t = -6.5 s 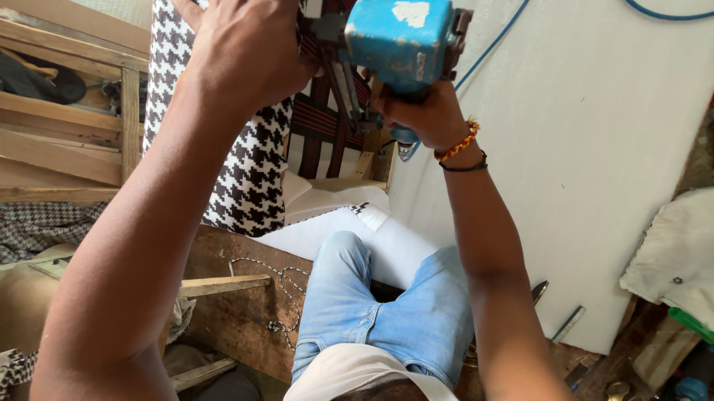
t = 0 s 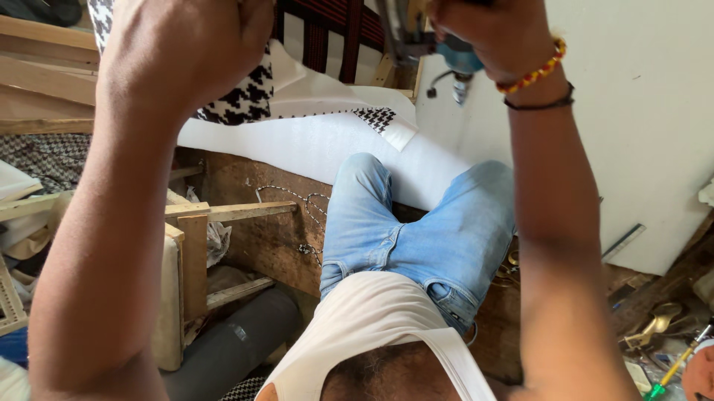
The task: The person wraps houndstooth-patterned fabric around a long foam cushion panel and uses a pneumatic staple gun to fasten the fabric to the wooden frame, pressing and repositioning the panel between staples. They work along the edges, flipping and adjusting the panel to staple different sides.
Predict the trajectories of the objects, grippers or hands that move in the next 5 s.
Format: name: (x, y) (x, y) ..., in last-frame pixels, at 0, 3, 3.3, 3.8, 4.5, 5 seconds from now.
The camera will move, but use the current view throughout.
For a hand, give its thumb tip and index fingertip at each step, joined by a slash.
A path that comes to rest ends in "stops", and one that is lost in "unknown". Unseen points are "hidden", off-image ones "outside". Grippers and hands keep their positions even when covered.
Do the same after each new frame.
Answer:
blue pneumatic staple gun: (430, 36) (428, 201) (428, 201) (428, 201) (428, 201) (562, 147)
houndstooth upholstered panel: (229, 78) (265, 69) (250, 60) (303, 63) (223, 22) (189, 30)
left hand: outside/(237, 15) (156, 52)/outside (103, 42)/outside unknown
right hand: (437, 13)/(441, 12) outside/(321, 29) outside outside/(367, 18) outside (534, 146)/(560, 136)

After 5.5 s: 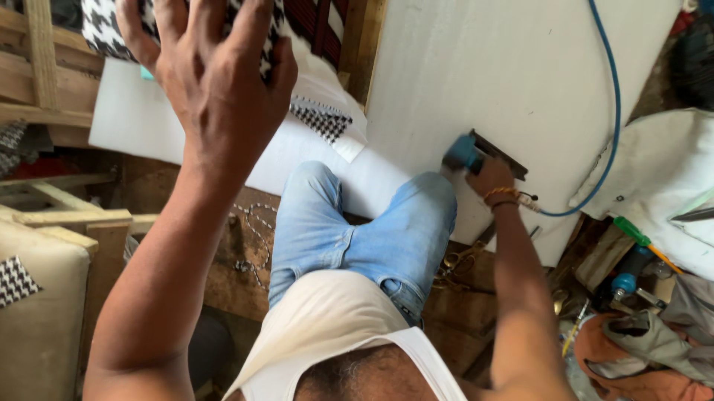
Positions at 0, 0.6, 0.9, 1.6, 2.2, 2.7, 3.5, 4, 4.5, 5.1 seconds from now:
blue pneumatic staple gun: (475, 157) (382, 70) (369, 70) (460, 60) (487, 199) (470, 207) stops
houndstooth upholstered panel: (184, 28) (147, 48) (135, 51) (164, 25) outside outside outside outside outside outside
left hand: (259, 55)/outside (275, 56)/(258, 26) (279, 63)/(259, 22) (267, 48)/outside outside outside (330, 34)/outside (328, 28)/outside (324, 28)/outside (320, 32)/outside
right hand: (466, 171)/(482, 163) (389, 103)/(385, 106) (383, 103)/(379, 106) (472, 99)/(499, 59) (480, 197)/(491, 192) (310, 41)/(320, 8) (212, 22)/outside (216, 17)/outside (222, 15)/outside (233, 21)/outside

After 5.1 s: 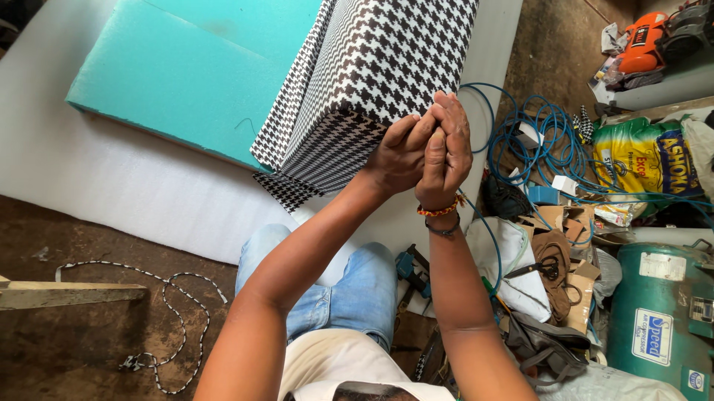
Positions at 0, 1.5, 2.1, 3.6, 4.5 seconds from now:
houndstooth upholstered panel: (370, 87) (375, 89) (386, 86) (375, 81) (374, 116)
left hand: (444, 148)/(447, 126) (441, 145)/(443, 124) (378, 119)/(373, 82) (292, 131)/(300, 127) (303, 260)/(300, 248)
right hand: (440, 136)/(435, 107) (437, 133)/(431, 106) (420, 121)/(416, 95) (454, 139)/(457, 104) (393, 129)/(416, 97)

